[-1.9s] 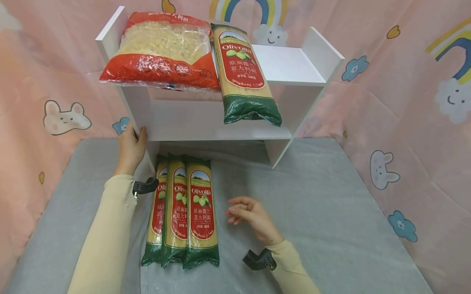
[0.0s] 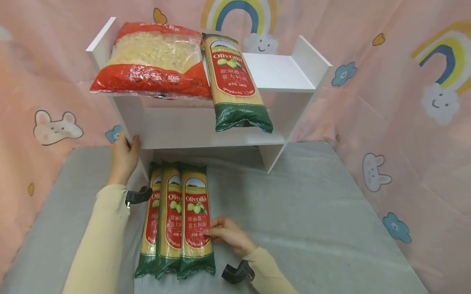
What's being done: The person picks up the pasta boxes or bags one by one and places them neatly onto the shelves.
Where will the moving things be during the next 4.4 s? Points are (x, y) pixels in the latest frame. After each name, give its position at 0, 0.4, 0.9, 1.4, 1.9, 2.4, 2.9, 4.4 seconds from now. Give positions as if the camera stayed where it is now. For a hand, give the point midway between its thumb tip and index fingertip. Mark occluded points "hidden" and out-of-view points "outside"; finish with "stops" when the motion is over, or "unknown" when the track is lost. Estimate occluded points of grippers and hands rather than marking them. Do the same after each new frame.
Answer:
green and yellow spaghetti bag: (197, 220) (197, 220) (199, 221) (202, 220) (203, 221) (204, 223) (205, 222) (240, 217)
right hand: (212, 230) (210, 231) (210, 230) (212, 229) (213, 233) (215, 236) (215, 232) (253, 232)

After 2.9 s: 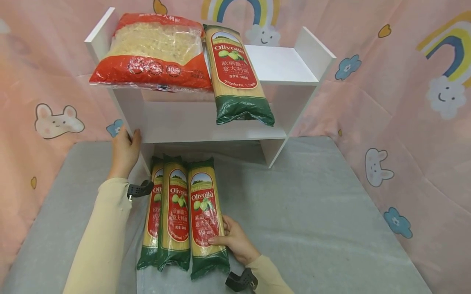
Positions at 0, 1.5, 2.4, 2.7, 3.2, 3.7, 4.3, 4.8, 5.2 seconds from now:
green and yellow spaghetti bag: (206, 216) (241, 212) (280, 214) (288, 208) (295, 199) (304, 182) (306, 163) (301, 134) (293, 108)
right hand: (216, 227) (254, 226) (297, 228) (304, 222) (312, 214) (321, 200) (324, 181) (321, 148) unknown

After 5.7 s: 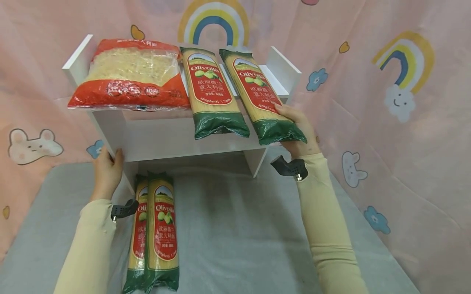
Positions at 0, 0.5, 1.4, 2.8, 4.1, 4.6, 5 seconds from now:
right hand: (276, 103) (292, 124) (283, 117) (242, 202) (189, 238) (184, 238) (180, 241)

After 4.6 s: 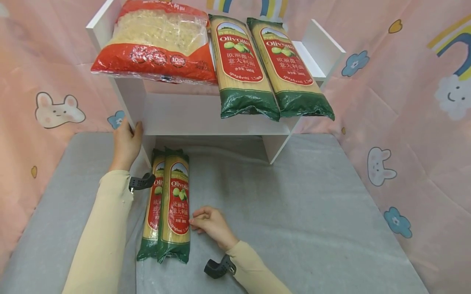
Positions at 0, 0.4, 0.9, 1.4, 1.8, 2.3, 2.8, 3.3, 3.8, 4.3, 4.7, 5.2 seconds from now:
green and yellow spaghetti bag: (177, 204) (177, 204) (176, 205) (175, 206) (177, 206) (183, 206) (186, 209) (186, 212) (184, 216) (188, 215) (194, 210) (204, 209)
right hand: (198, 217) (194, 220) (192, 222) (187, 220) (187, 221) (190, 216) (190, 221) (192, 225) (191, 232) (196, 232) (203, 229) (212, 228)

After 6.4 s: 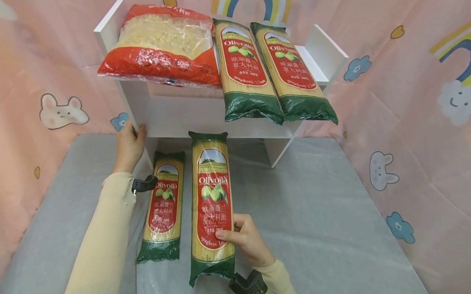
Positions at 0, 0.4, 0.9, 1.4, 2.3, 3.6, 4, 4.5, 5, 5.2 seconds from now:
green and yellow spaghetti bag: (213, 207) (213, 188) (210, 167) (209, 150) (207, 138) (198, 128) stops
right hand: (220, 227) (220, 209) (219, 183) (219, 161) (222, 157) (213, 155) (213, 155) (213, 163) (213, 177) (211, 181)

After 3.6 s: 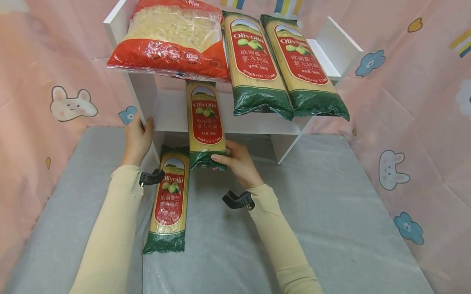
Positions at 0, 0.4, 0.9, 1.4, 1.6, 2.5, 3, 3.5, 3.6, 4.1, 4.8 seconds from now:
right hand: (219, 150) (220, 150) (220, 159) (219, 172) (217, 177) (200, 201) (194, 201) (185, 212) (184, 211) (181, 210) (187, 212)

